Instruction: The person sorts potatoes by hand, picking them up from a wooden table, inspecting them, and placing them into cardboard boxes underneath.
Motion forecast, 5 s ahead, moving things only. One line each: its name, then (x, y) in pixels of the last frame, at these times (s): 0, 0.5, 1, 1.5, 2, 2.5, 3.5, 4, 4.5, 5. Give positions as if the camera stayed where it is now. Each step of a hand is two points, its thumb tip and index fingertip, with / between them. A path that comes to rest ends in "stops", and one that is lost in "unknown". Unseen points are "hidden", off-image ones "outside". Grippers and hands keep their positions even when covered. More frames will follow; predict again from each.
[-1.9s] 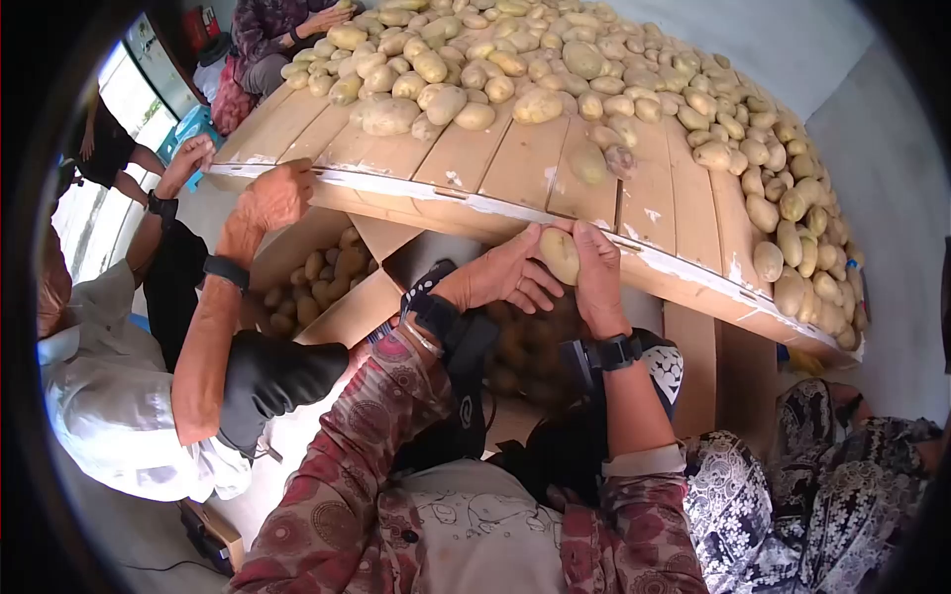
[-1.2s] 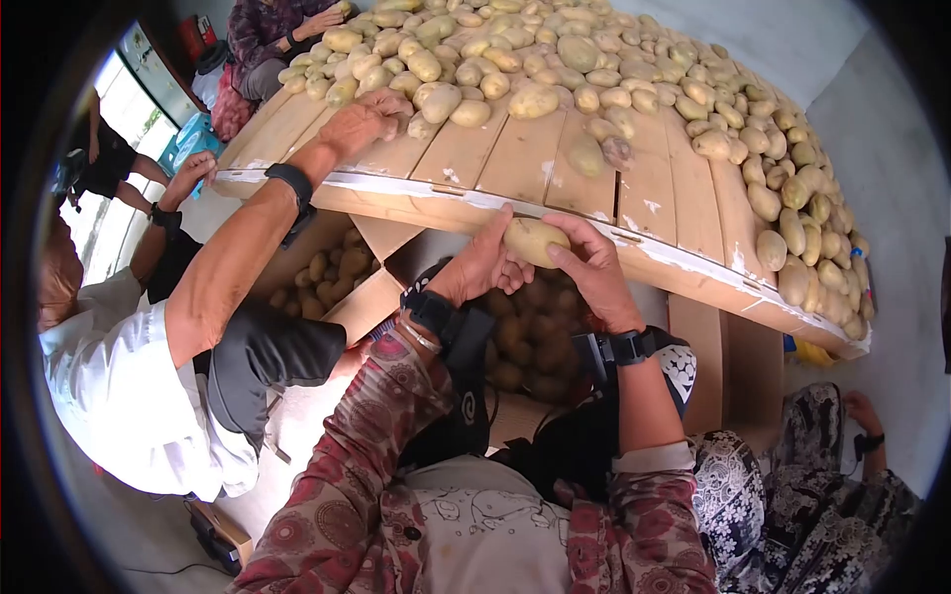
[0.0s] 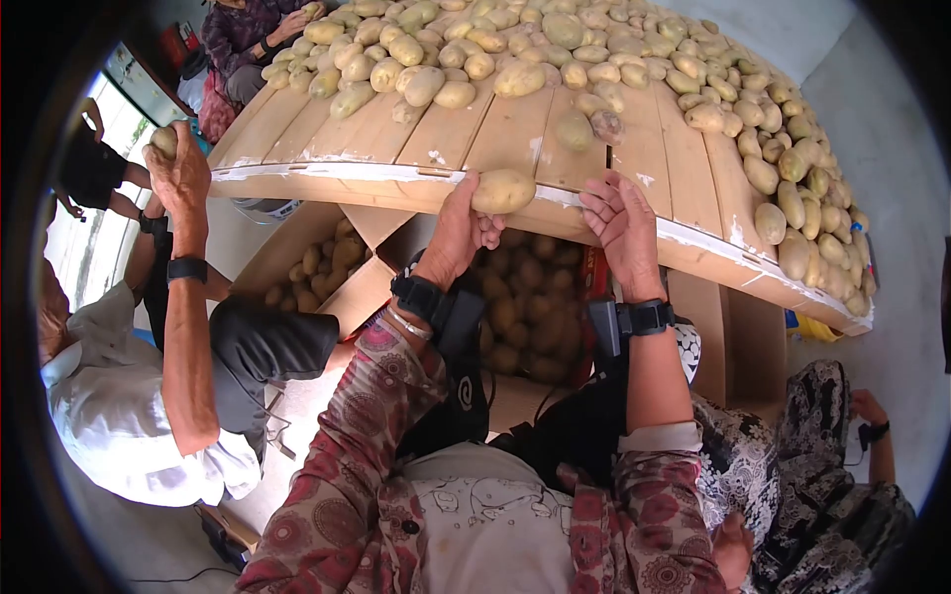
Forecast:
oval yellow potato: (501, 192) (561, 241) hidden hidden hidden hidden hidden hidden hidden hidden
reddish-brown blemished potato: (606, 126) (606, 126) (606, 126) (606, 126) (606, 126) (611, 127) (516, 227) (518, 235) (533, 247) (627, 268)
left hand: (469, 171)/(504, 198) (469, 173)/(493, 184) (466, 179)/(478, 185) (454, 198)/(462, 186) (422, 190)/(429, 182) (414, 194)/(417, 191) (516, 223)/(528, 211) (524, 235)/(526, 222) (532, 232)/(535, 236) (453, 180)/(463, 178)
right hand: (622, 181)/(605, 172) (552, 232)/(552, 231) (596, 201)/(589, 198) (603, 196)/(596, 190) (592, 190)/(592, 178) (602, 96)/(623, 95) (501, 253)/(522, 190) (546, 235)/(536, 212) (517, 262)/(515, 228) (636, 254)/(611, 238)

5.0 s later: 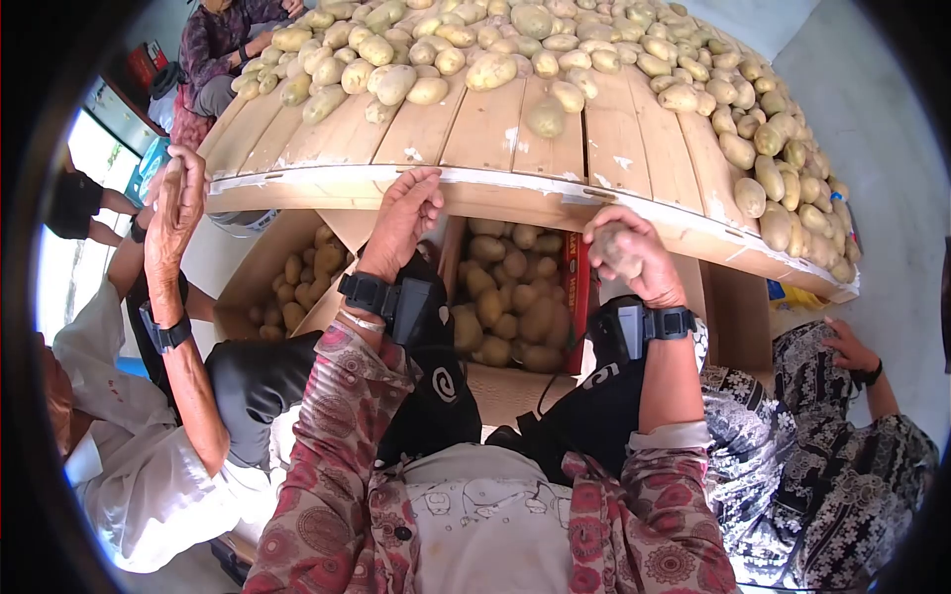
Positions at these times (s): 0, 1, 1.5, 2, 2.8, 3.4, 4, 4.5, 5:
greenish potato: (545, 117) (545, 117) (545, 117) (545, 117) (519, 164) (486, 209) (497, 188) (503, 197) (521, 208)
left hand: (433, 175)/(442, 173) (417, 190)/(420, 181) (399, 199)/(411, 174) (386, 198)/(399, 175) (454, 192)/(470, 180) (478, 177)/(498, 196) (456, 175)/(491, 182) (471, 189)/(496, 173) (499, 207)/(515, 187)
right hand: (622, 235)/(596, 221) (515, 319)/(519, 316) (502, 313)/(508, 306) (528, 180)/(522, 169) (530, 181)/(519, 157) (493, 204)/(495, 195) (525, 158)/(520, 186) (525, 165)/(522, 186) (527, 175)/(530, 190)

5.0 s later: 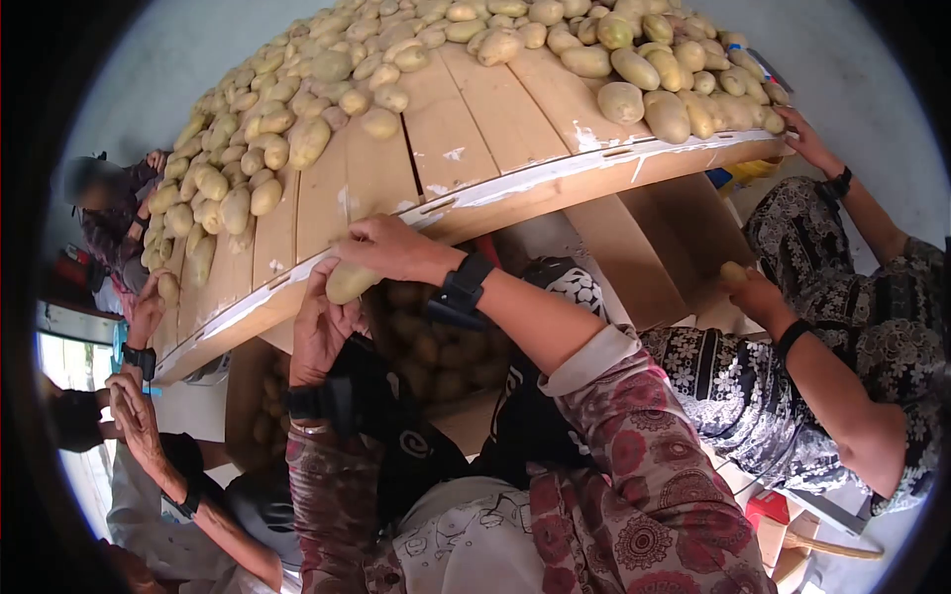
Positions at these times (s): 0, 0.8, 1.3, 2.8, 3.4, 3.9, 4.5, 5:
greenish potato: (352, 278) (415, 225) (416, 292) hidden hidden hidden hidden hidden
large yellow potato: (308, 141) (308, 141) (308, 141) (310, 149) (322, 198) (381, 291) (372, 274) (364, 263)
left hand: (328, 292)/(339, 261) (343, 323)/(345, 302) (345, 306)/(351, 281) (299, 332)/(306, 320) (288, 320)/(290, 305) (329, 280)/(361, 290) (314, 271)/(354, 265) (271, 279)/(329, 245)
right hand: (337, 248)/(360, 251) (400, 188)/(398, 201) (395, 265)/(401, 244) (313, 142)/(290, 138) (320, 229)/(306, 198) (349, 250)/(364, 272) (367, 225)/(367, 265) (381, 197)/(344, 238)

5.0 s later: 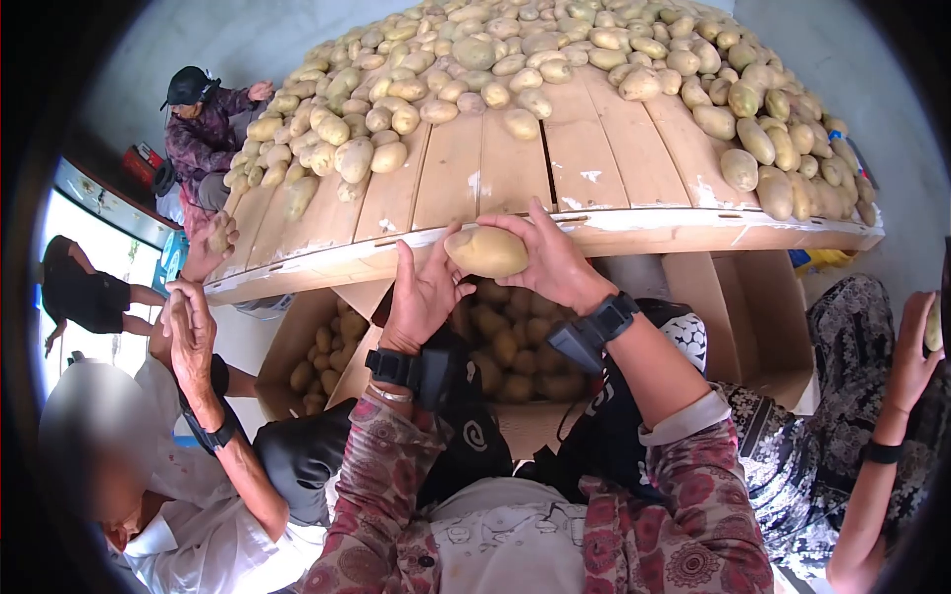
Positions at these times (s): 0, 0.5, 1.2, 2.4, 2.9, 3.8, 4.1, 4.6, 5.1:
large yellow potato: (486, 251) (487, 262) (459, 279) (500, 283) (506, 301) stops
small pinkish potato: hidden hidden hidden hidden hidden (467, 103) (467, 103) (436, 112) (454, 124)
left hand: (398, 237)/(461, 223) (429, 243)/(476, 230) (453, 256)/(472, 261) (474, 270)/(480, 267) (468, 269)/(476, 263) (461, 271)/(468, 265) (445, 279)/(454, 269) (417, 289)/(429, 277) (408, 284)/(417, 272)
right hand: (535, 196)/(482, 222) (535, 194)/(481, 234) (484, 251)/(482, 267) (503, 308)/(519, 276) (515, 277)/(524, 268) (529, 223)/(527, 210) (494, 120)/(505, 98) (424, 124)/(433, 99) (434, 139)/(448, 115)

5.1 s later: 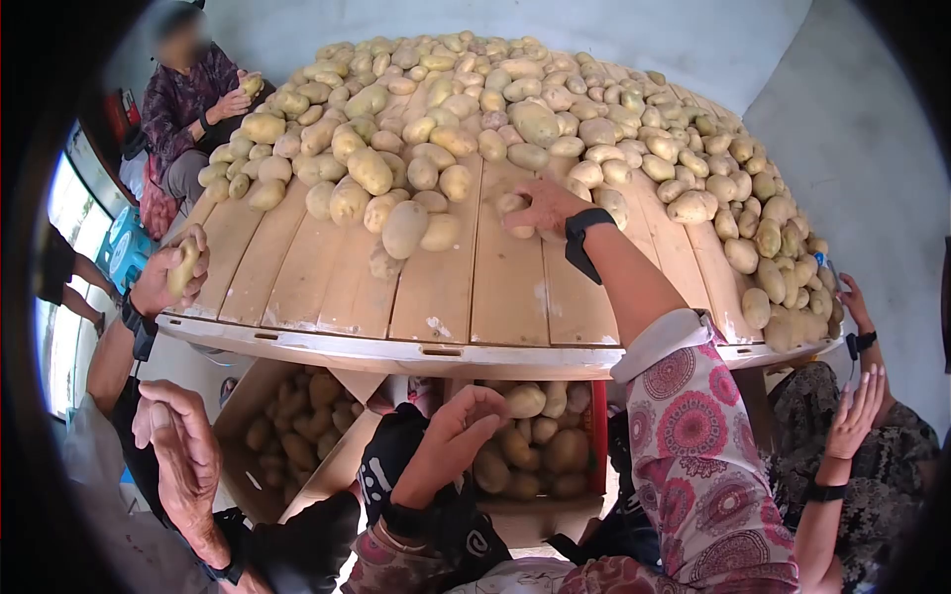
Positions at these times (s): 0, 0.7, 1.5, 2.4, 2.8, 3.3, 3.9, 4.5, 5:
smooth tan potato: hidden (574, 283) (595, 273) stops
small pinkish potato: (514, 208) (525, 276) (570, 289) stops
long greenish-yellow potato: hidden hidden (576, 223) (578, 378) (531, 395) (532, 379) (536, 382) (533, 380) (531, 390)
left hand: (495, 420)/(503, 405) (532, 411)/(534, 386) (552, 421)/(550, 386) (577, 440)/(578, 415) (572, 437)/(568, 408) (568, 436)/(560, 391) (540, 418)/(557, 406) (554, 423)/(557, 401) (537, 411)/(562, 402)
right hand: (506, 228)/(515, 198) (581, 257)/(581, 235) (579, 241)/(595, 236) (602, 381)/(607, 370) (590, 385)/(578, 372) (606, 396)/(573, 399) (591, 432)/(580, 399) (618, 378)/(587, 379) (593, 396)/(575, 402)

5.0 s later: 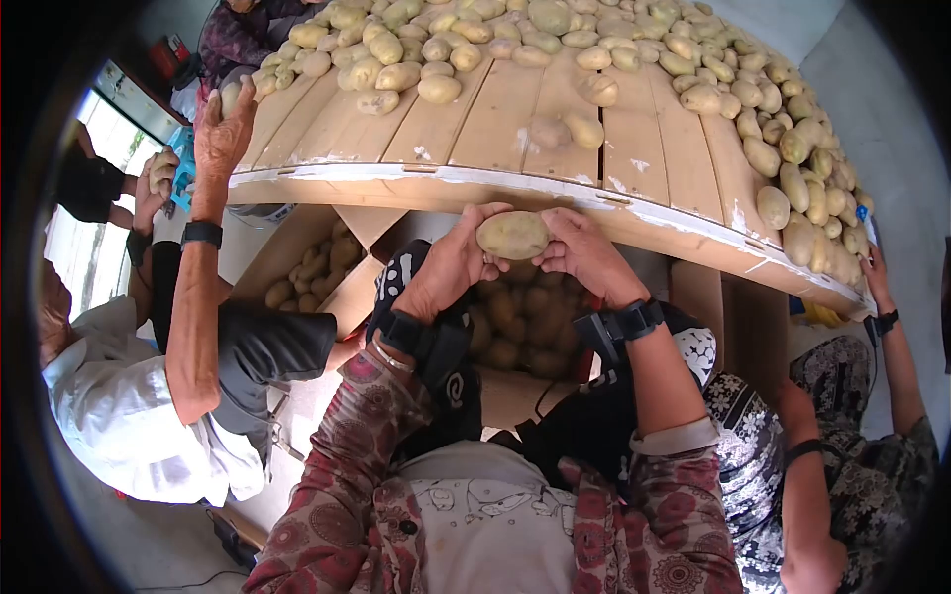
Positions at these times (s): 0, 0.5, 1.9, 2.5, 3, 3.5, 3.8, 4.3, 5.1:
smooth tan potato: (584, 129) (584, 129) (584, 129) (585, 131) (630, 132) (642, 191) (512, 235) (496, 231) (531, 282)
long greenish-yellow potato: (513, 235) (513, 226) (511, 259) (511, 259) (511, 259) (511, 259) hidden hidden hidden
left hand: (476, 204)/(513, 212) (489, 215)/(510, 209) (417, 205)/(452, 189) (421, 215)/(454, 196) (434, 217)/(466, 199) (477, 222)/(505, 214) (475, 205)/(522, 231) (467, 205)/(501, 208) (419, 184)/(478, 186)
right hand: (546, 211)/(532, 222) (557, 202)/(536, 198) (529, 279)/(527, 271) (584, 150)/(579, 109) (634, 128)/(641, 116) (661, 153)/(634, 165) (518, 214)/(508, 214) (545, 202)/(526, 223) (515, 245)/(500, 253)

